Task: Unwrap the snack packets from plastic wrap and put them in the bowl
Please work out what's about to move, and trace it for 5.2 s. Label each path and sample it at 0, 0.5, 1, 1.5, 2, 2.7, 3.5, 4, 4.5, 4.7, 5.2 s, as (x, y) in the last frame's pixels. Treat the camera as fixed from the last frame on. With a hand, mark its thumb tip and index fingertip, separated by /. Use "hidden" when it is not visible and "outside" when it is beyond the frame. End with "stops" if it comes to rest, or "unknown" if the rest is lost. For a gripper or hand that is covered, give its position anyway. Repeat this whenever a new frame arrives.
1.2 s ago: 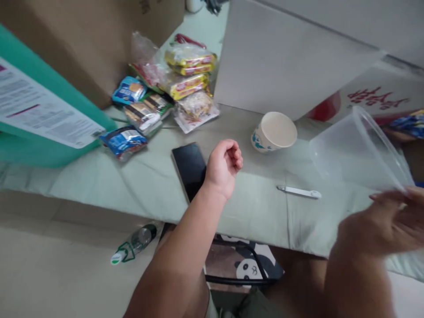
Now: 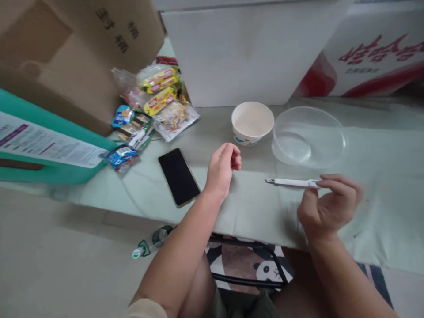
white snack packets: (180, 125) (180, 125) (180, 125) (175, 129) (172, 134) (246, 167) (261, 188) (228, 166) (243, 174) (249, 175) (249, 168)
clear plastic wrap sheet: (180, 125) (180, 125) (180, 125) (175, 129) (170, 133) (243, 163) (262, 188) (229, 165) (244, 172) (250, 173) (249, 166)
white utility knife: (295, 183) (300, 183) (300, 183) (300, 183) (300, 183) (300, 183) (300, 183) (290, 181) (290, 182) (272, 187) (266, 177)
left hand: (234, 141)/(238, 154) (175, 165)/(165, 155) (164, 162)/(156, 153) (164, 162)/(156, 152) (168, 161)/(158, 152) (222, 169)/(219, 144) (269, 209)/(266, 177) (232, 180)/(228, 167) (244, 182)/(240, 165) (250, 184)/(247, 174) (250, 185)/(248, 185)
right hand: (309, 186)/(313, 186) (219, 173)/(217, 165) (186, 136)/(185, 105) (175, 124)/(191, 101) (174, 127)/(183, 108) (248, 178)/(274, 168) (268, 197)/(270, 201) (288, 185)/(283, 172) (285, 188)/(281, 188) (273, 185)/(265, 187) (267, 186)/(261, 187)

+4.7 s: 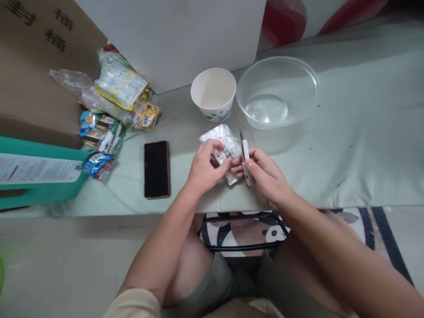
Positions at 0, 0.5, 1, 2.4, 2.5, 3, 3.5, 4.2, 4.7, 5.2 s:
white snack packets: (224, 153) (221, 145) (197, 138) (237, 160) (238, 159) (237, 159) (237, 159) (232, 157) (237, 155) (348, 91)
clear plastic wrap sheet: (225, 150) (221, 144) (195, 136) (229, 153) (234, 154) (229, 163) (226, 182) (220, 185) (224, 182) (234, 183)
white utility knife: (246, 159) (239, 151) (230, 161) (277, 160) stops
left hand: (226, 162)/(221, 152) (226, 162)/(223, 163) (204, 146)/(186, 149) (199, 144)/(191, 126) (211, 151)/(207, 136) (190, 167)/(191, 174) (195, 183)/(190, 191) (198, 143)/(197, 150) (193, 138)/(192, 146) (189, 140)/(185, 146)
right hand: (241, 156)/(238, 161) (238, 159)/(235, 162) (232, 168)/(237, 169) (269, 161)/(268, 142) (263, 162)/(266, 140) (274, 180)/(272, 186) (256, 174)/(253, 168) (235, 174)/(228, 159) (240, 170)/(233, 147) (310, 121)/(303, 111)

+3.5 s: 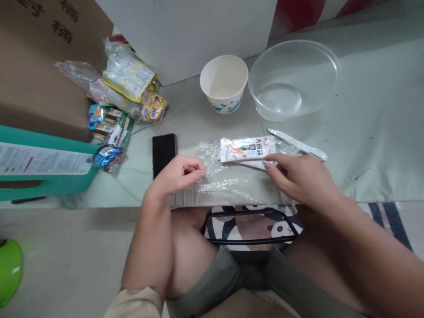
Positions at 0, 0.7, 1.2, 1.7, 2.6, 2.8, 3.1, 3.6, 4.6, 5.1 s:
white snack packets: (248, 149) (241, 148) (247, 147) (381, 69) (280, 92) stops
clear plastic wrap sheet: (235, 175) (229, 178) (233, 174) (244, 176) (225, 176) (223, 176) (235, 162) (250, 165) (230, 156) (251, 163)
left hand: (204, 175)/(200, 183) (207, 134)/(206, 141) (203, 129)/(201, 137) (198, 130)/(194, 137) (152, 120)/(165, 138) (161, 121)/(167, 139) (182, 128)/(178, 138) (208, 144)/(206, 130) (172, 120)/(160, 111) (208, 140)/(203, 130)
right hand: (267, 166)/(263, 161) (244, 166)/(237, 151) (250, 162)/(243, 138) (334, 105)/(325, 95) (249, 153)/(257, 129) (254, 143)/(258, 142) (312, 125)/(317, 126) (324, 118)/(326, 122) (286, 139)/(290, 141) (299, 134)/(310, 132)

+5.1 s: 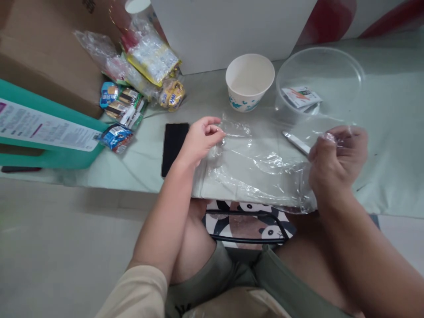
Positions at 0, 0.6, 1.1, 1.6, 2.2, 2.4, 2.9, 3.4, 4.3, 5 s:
clear plastic wrap sheet: (265, 161) (275, 154) (251, 141) (262, 150) (262, 148) (259, 143) (260, 145) (264, 146) (245, 157) (279, 154)
left hand: (225, 133)/(221, 123) (231, 140)/(231, 135) (215, 125)/(201, 130) (213, 119)/(203, 126) (220, 119)/(214, 125) (215, 123)/(208, 122) (213, 118)/(207, 117) (210, 118)/(213, 113) (222, 124)/(221, 112) (271, 160)/(263, 158)
right hand: (316, 138)/(327, 138) (333, 152)/(336, 152) (300, 145)/(309, 151) (321, 139)/(335, 149) (320, 133)/(336, 132) (313, 137)/(323, 130) (324, 141)/(340, 139) (319, 141)/(328, 130) (256, 164)/(264, 164) (315, 133)/(325, 125)

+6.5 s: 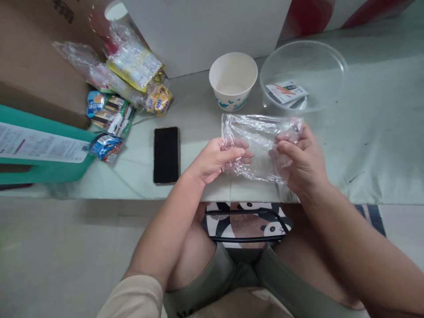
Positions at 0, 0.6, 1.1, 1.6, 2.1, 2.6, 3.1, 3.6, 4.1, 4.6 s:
clear plastic wrap sheet: (260, 148) (251, 148) (255, 152) (253, 150) (258, 140) (237, 148) (250, 149) (249, 147) (244, 146) (271, 102)
left hand: (250, 147)/(243, 144) (241, 142)/(240, 140) (228, 131)/(231, 146) (236, 150)/(236, 137) (259, 147)/(256, 142) (237, 150)/(231, 140) (240, 150)/(247, 142) (246, 143)/(241, 140) (237, 154)/(237, 144) (218, 153)/(222, 123)
right hand: (272, 143)/(284, 123) (259, 151)/(260, 150) (288, 138)/(280, 149) (259, 154)/(267, 149) (264, 145)/(272, 136) (249, 146)/(250, 143) (245, 145)/(252, 145) (254, 143)/(254, 140) (242, 151)/(251, 137) (263, 108)/(269, 104)

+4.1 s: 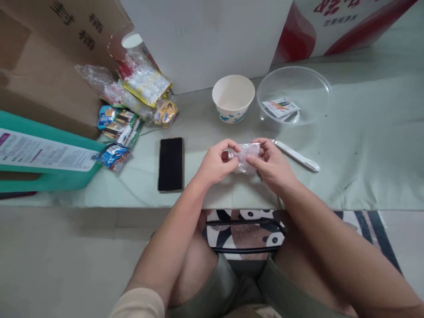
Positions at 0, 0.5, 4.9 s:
clear plastic wrap sheet: (245, 156) (268, 119) hidden
left hand: (239, 164)/(239, 154) (222, 162)/(225, 136) (161, 119)/(157, 117)
right hand: (244, 160)/(251, 148) (261, 123)/(266, 119) unknown

